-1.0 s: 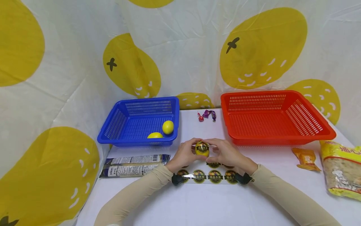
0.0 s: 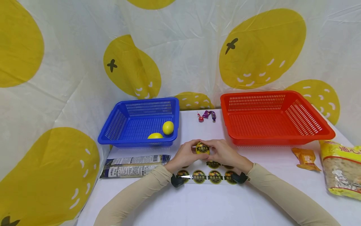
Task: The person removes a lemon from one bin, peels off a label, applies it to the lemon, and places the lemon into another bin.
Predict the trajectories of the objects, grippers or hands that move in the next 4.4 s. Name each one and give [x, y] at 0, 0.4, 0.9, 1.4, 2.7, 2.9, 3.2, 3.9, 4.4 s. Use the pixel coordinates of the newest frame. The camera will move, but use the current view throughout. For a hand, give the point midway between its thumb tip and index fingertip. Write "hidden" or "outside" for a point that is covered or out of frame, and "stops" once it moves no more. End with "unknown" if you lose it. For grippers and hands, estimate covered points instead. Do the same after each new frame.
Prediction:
yellow lemon: [202, 149] [202, 149] [203, 148] [204, 149] [219, 150] [233, 149] [259, 140] [283, 112] [262, 104]
left hand: [210, 149] [208, 148] [210, 149] [208, 147] [211, 138] [216, 133] [227, 127] [235, 128] [235, 128]
right hand: [205, 150] [205, 150] [206, 150] [206, 151] [222, 151] [237, 151] [264, 144] [285, 114] [265, 103]

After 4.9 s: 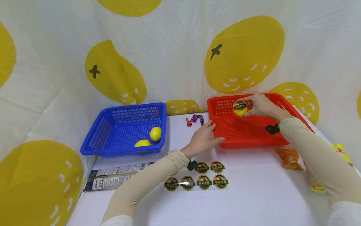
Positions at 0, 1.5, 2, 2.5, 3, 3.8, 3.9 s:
yellow lemon: [240, 109] [239, 120] [239, 120] [242, 119] [242, 119] hidden hidden
left hand: [223, 131] [223, 131] [223, 131] [223, 130] [223, 129] [197, 124] unknown
right hand: [243, 110] [241, 121] [242, 119] [248, 116] [249, 110] [215, 116] unknown

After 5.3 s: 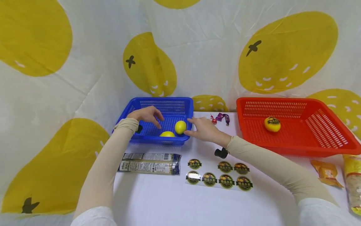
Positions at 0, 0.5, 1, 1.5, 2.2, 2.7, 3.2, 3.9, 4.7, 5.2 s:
yellow lemon: [168, 135] [168, 135] [168, 135] [168, 135] [169, 133] [165, 129] [165, 122] [189, 124] [212, 137] [216, 141]
left hand: [166, 125] [172, 132] [171, 137] [172, 137] [172, 135] [169, 129] [170, 123] [194, 125] [218, 139] [220, 141]
right hand: [190, 126] [190, 128] [190, 128] [190, 128] [190, 128] [191, 128] [199, 128] [213, 128] [217, 135] [221, 139]

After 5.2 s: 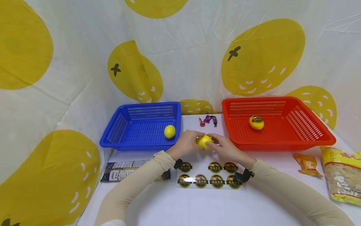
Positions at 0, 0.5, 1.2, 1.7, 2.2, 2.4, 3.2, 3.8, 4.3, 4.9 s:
left hand: [209, 142] [207, 143] [206, 138] [206, 136] [206, 136] [206, 137] [206, 138] [205, 141] [203, 147] [195, 160]
right hand: [209, 140] [211, 140] [212, 138] [213, 137] [213, 137] [213, 137] [214, 141] [216, 142] [219, 146] [212, 162]

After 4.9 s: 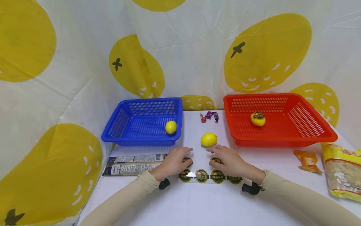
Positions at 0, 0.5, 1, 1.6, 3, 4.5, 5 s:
round black and gold label: [187, 162] [187, 162] [187, 164] [187, 163] [189, 165] [193, 161] [195, 158]
left hand: [196, 156] [192, 160] [193, 162] [192, 161] [192, 163] [196, 161] [199, 159]
right hand: [212, 158] [204, 163] [204, 165] [203, 164] [203, 162] [209, 158] [214, 143]

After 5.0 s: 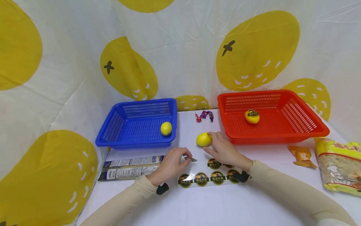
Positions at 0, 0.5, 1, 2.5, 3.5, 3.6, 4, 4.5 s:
yellow lemon: [204, 139] [204, 138] [204, 139] [201, 145] [201, 147] stops
round black and gold label: [191, 159] [190, 158] [191, 158] [199, 148] [199, 144] stops
left hand: [195, 160] [194, 159] [195, 159] [201, 145] [204, 140] stops
right hand: [210, 142] [208, 139] [208, 139] [204, 147] [204, 148] [204, 148] [204, 148] [206, 142]

